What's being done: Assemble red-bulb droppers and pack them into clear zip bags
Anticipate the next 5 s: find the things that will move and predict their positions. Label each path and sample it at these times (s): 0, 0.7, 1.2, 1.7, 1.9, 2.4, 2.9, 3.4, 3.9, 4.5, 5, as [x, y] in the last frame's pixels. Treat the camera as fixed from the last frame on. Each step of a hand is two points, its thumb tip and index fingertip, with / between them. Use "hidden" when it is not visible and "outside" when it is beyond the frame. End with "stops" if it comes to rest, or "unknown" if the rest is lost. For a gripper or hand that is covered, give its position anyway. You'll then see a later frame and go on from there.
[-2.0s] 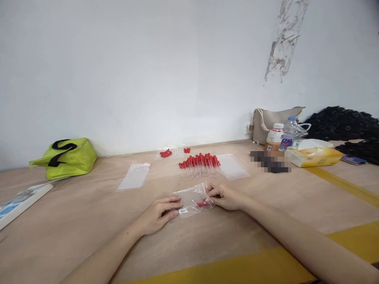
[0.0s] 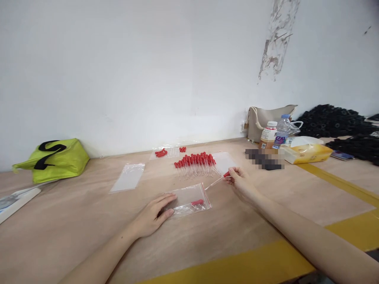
red-bulb dropper: [218, 181] [218, 183] [197, 196] [188, 200] [185, 203] [184, 202] [185, 201] [188, 203] stops
red-bulb dropper: hidden hidden hidden hidden hidden [206, 158] [202, 156] [218, 183] [202, 192] [192, 199] [188, 200]
left hand: [172, 210]/[179, 197] [172, 210]/[178, 197] [173, 210]/[179, 197] [171, 209]/[177, 202] [170, 210]/[177, 199] [169, 212]/[176, 200] [170, 214]/[177, 202] [174, 214]/[182, 204] [174, 213]/[179, 197] [174, 213]/[180, 196] [174, 213]/[183, 205]
right hand: [228, 167]/[230, 171] [226, 168]/[229, 172] [207, 194]/[207, 192] [204, 190]/[204, 187] [210, 182]/[210, 181] [203, 153]/[202, 151] [205, 143]/[205, 149] [227, 167]/[227, 173] [213, 183]/[214, 184] [201, 197]/[202, 196] [211, 162]/[212, 159]

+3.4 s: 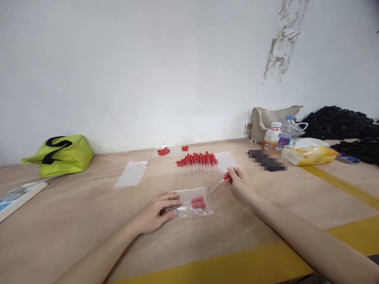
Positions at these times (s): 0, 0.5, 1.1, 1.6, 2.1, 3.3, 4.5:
red-bulb dropper: [220, 183] [204, 190] [194, 198] [189, 199] [188, 195] [187, 194] [186, 192]
red-bulb dropper: hidden hidden hidden [214, 163] [210, 156] [213, 182] [187, 195]
left hand: [176, 212]/[184, 202] [175, 211]/[181, 195] [176, 211]/[182, 195] [175, 211]/[185, 203] [176, 211]/[185, 200] stops
right hand: [229, 167]/[229, 173] [215, 182]/[216, 184] [203, 196]/[204, 195] [213, 162]/[214, 159] [208, 155]/[209, 149] [217, 175]/[223, 174] [218, 164]/[218, 161]

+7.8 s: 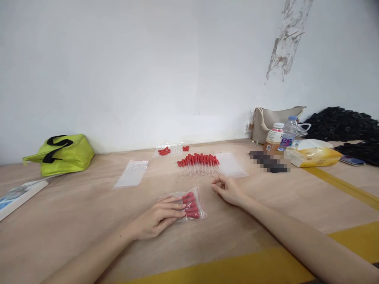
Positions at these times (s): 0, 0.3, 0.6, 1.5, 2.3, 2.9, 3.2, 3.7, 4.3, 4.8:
clear zip bag: [185, 205] [169, 203] [171, 185] [163, 169] stops
clear zip bag: hidden hidden hidden [227, 165] [197, 212] [190, 206] [191, 204] [189, 204] [190, 201] [191, 199]
red-bulb dropper: hidden hidden hidden hidden hidden [219, 163] [215, 162] [215, 159] [215, 186] [199, 198]
left hand: [175, 217]/[188, 214] [156, 195]/[163, 189] [170, 195]/[176, 186] [157, 185]/[161, 178] [165, 184]/[168, 182] [180, 218]/[188, 202] [176, 211]/[185, 199] [174, 213]/[184, 207] [176, 210]/[184, 203] [177, 213]/[183, 196]
right hand: [213, 186]/[213, 185] [213, 186]/[213, 186] [213, 187]/[213, 187] [231, 170]/[232, 172] [173, 192]/[176, 199] [216, 157]/[216, 158] [210, 155]/[211, 156] [218, 146]/[217, 150] [222, 169]/[224, 171] [208, 196]/[209, 189]

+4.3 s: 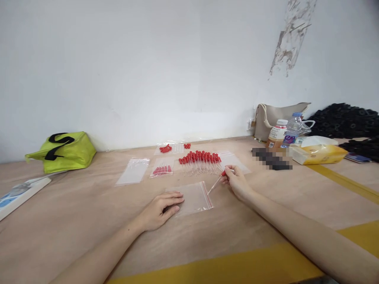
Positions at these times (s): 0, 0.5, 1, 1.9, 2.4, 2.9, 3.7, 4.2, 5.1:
red-bulb dropper: [217, 183] [201, 195] [191, 198] [194, 199] stops
red-bulb dropper: hidden hidden hidden hidden [221, 161] [218, 168] [211, 182] [196, 193] [196, 195]
left hand: [178, 208]/[186, 200] [179, 210]/[185, 193] [180, 210]/[188, 194] [180, 208]/[190, 198] [175, 208]/[183, 201] [176, 208]/[184, 200] [175, 208]/[176, 206] [176, 207]/[181, 194] [174, 205]/[175, 203]
right hand: [224, 166]/[227, 168] [210, 194]/[211, 187] [201, 194]/[205, 188] [208, 190]/[213, 193] [220, 160]/[221, 159] unknown

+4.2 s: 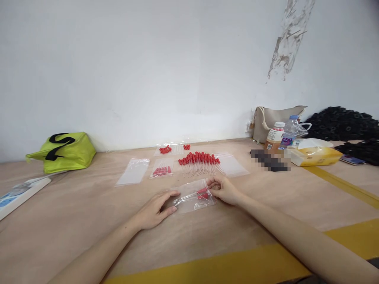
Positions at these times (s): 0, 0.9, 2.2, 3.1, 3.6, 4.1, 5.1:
red-bulb dropper: hidden [221, 165] [208, 186] [195, 192] [193, 191] [193, 192] [191, 188]
red-bulb dropper: hidden hidden hidden hidden [222, 166] [217, 162] [215, 177]
left hand: [176, 207]/[181, 195] [174, 205]/[175, 203] [176, 206]/[181, 195] [177, 207]/[186, 197] [175, 206]/[184, 196] stops
right hand: [207, 192]/[207, 187] [220, 166]/[220, 164] [215, 178]/[217, 178] [211, 192]/[205, 187] [221, 163]/[222, 162] [217, 159]/[218, 158] [215, 173]/[222, 171]

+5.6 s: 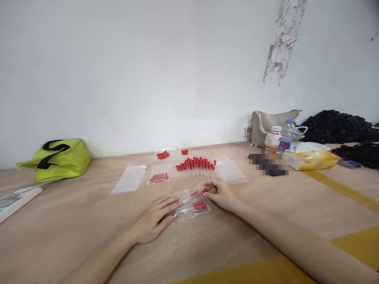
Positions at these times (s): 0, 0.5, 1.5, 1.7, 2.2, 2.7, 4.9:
red-bulb dropper: [197, 194] [190, 197] [190, 198] [191, 198] [190, 200] [189, 199] hidden
red-bulb dropper: hidden [217, 167] [215, 185] [217, 187] [199, 197] [192, 203] hidden
right hand: [205, 194]/[204, 186] [216, 165]/[218, 165] [218, 178]/[222, 175] [218, 181]/[223, 177] [205, 195]/[205, 195] [205, 195]/[200, 196] [225, 177]/[226, 179]

